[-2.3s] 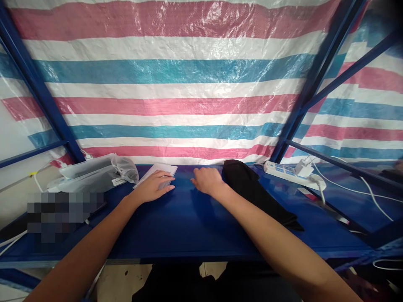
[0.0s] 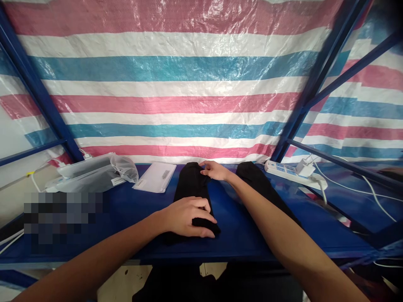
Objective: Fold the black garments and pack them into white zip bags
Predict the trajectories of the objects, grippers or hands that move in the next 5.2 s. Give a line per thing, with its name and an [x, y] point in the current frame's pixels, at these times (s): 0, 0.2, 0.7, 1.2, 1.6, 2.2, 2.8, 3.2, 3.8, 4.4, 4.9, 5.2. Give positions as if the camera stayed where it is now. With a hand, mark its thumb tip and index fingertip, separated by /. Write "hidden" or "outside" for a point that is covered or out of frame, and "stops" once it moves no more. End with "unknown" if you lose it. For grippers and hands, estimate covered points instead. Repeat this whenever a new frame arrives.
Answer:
black garment with orange logo: [191, 191] [202, 186] [223, 200] [213, 203] [206, 211] [201, 212] [200, 210] [200, 211] [201, 210] [206, 211] [192, 202] [195, 195]
left hand: [214, 240]/[219, 227] [214, 218]/[220, 208] [205, 203]/[209, 200] [178, 167]/[171, 164] [178, 176]/[174, 165] [195, 199]/[198, 184] [191, 187]/[190, 182] [190, 188]/[195, 185] [190, 189]/[195, 178] [207, 197]/[210, 190] [238, 234]/[238, 231] [244, 226]/[232, 219]
right hand: [201, 172]/[199, 166] [212, 166]/[210, 161] [212, 154]/[209, 150] [193, 163]/[195, 168] [195, 168]/[187, 179] [194, 179]/[195, 171] [193, 182]/[194, 167] [194, 186]/[190, 165] [194, 189]/[193, 166] [210, 162]/[214, 159] [212, 176]/[215, 168] [216, 169]/[214, 158]

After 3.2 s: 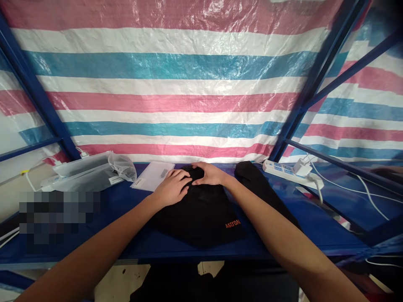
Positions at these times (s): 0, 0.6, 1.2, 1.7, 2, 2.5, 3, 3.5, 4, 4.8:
black garment with orange logo: [199, 210] [199, 209] [204, 210] [190, 201] [194, 194] [177, 207] [172, 206] [171, 205] [181, 205] [176, 214]
left hand: [188, 187]/[194, 184] [188, 188]/[194, 177] [205, 196]/[208, 189] [236, 233]/[236, 230] [242, 225]/[231, 218] [155, 215]/[154, 218] [145, 213]/[144, 213] [142, 217]/[144, 220] [191, 227]/[191, 201] [173, 266]/[195, 240]
right hand: [192, 185]/[189, 164] [193, 188]/[191, 166] [209, 161]/[213, 158] [211, 176]/[214, 167] [214, 168]/[213, 158] [169, 168]/[171, 162] [173, 176]/[170, 175] [172, 174]/[167, 176] [170, 177]/[171, 169] [175, 170]/[179, 163]

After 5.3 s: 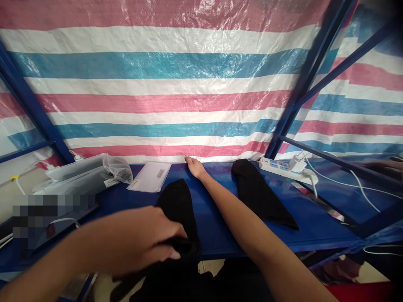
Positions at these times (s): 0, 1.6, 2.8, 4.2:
black garment with orange logo: [178, 214] [190, 187] [186, 182] [180, 166]
left hand: [177, 252]/[179, 241] [198, 184]/[198, 170] [184, 195]/[187, 173] [174, 164]/[171, 161]
right hand: [186, 155]/[183, 161] [177, 187]/[174, 167] [193, 197]/[186, 171] [197, 160]/[198, 152]

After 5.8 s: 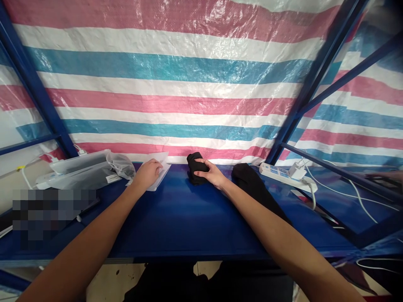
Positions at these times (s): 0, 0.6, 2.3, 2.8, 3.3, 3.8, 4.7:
black garment with orange logo: [196, 168] [184, 181] hidden hidden hidden [189, 170] hidden
white zip bag: [157, 166] [175, 159] [182, 163] [179, 162] [184, 165] [182, 165] [188, 167]
left hand: [158, 168]/[163, 170] [173, 172]/[175, 165] [193, 178]/[207, 164] [187, 180]/[206, 165] [190, 181]/[201, 165] [181, 171]/[182, 170] [185, 174]/[188, 172]
right hand: [195, 174]/[196, 161] [192, 188]/[184, 171] [192, 165]/[188, 162] [185, 172]/[187, 159] [188, 173]/[184, 166] [190, 171]/[186, 165] [188, 174]/[186, 173]

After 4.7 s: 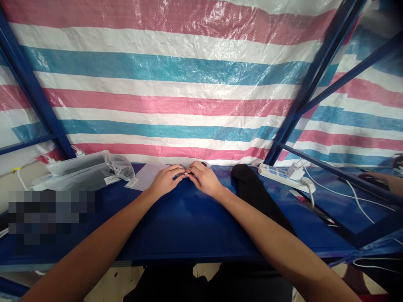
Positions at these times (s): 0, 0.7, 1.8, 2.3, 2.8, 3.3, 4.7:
white zip bag: [187, 169] [183, 165] [140, 160] [140, 166] [141, 164] [137, 168] [127, 171]
white zip bag: [144, 176] [144, 176] [144, 176] [144, 176] [144, 176] [155, 176] [179, 176]
left hand: [184, 175]/[187, 173] [166, 158]/[165, 162] [132, 153]/[131, 157] [153, 167]/[152, 157] [140, 170]/[152, 163] [133, 177]/[144, 176] [182, 186]/[185, 183]
right hand: [188, 176]/[185, 174] [204, 161]/[203, 162] [189, 174]/[191, 164] [186, 179]/[186, 169] [186, 180]/[186, 169] [161, 208]/[152, 192] [196, 170]/[199, 172]

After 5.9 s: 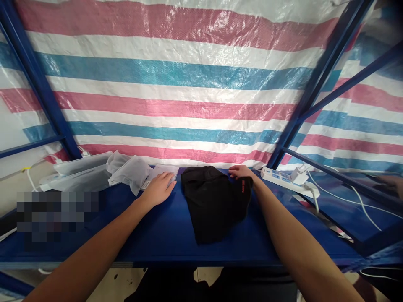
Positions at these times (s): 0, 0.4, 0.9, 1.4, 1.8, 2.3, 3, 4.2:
black garment with orange logo: [215, 201] [217, 202] [204, 200] [208, 214] [213, 201] [208, 203] [215, 191] [215, 193]
left hand: [176, 181]/[177, 176] [194, 197]/[198, 199] [177, 185]/[172, 183] [180, 190]/[178, 188] [175, 178]/[171, 186] [182, 177]/[179, 171] [180, 182]/[188, 182] [215, 200]/[213, 184]
right hand: [225, 169]/[227, 168] [227, 174]/[227, 176] [212, 170]/[214, 169] [215, 170]/[219, 170] [221, 174]/[221, 171] [221, 176]/[224, 177] [240, 178]/[238, 174] [230, 187]/[224, 179]

